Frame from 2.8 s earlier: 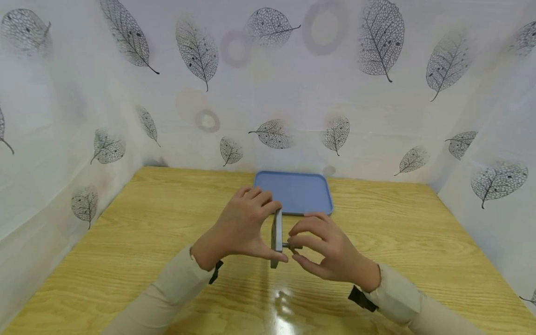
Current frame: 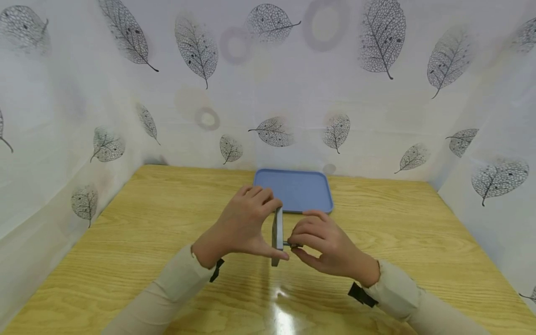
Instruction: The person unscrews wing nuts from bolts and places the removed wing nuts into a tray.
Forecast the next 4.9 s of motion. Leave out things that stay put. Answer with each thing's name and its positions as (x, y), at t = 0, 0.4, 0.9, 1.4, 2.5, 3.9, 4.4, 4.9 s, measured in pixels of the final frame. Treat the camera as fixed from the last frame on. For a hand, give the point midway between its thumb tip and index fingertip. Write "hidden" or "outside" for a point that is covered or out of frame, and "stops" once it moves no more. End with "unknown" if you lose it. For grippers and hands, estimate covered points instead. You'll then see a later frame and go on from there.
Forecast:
right hand: (290, 249) (290, 248) (292, 242) (290, 246) (289, 249) (290, 249) (290, 251) (294, 237)

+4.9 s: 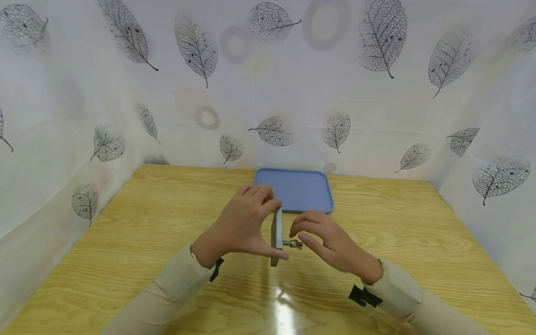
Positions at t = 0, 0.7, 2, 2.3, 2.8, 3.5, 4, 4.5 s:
right hand: (294, 237) (290, 245) (291, 243) (290, 247) (289, 247) (289, 246) (289, 247) (292, 243)

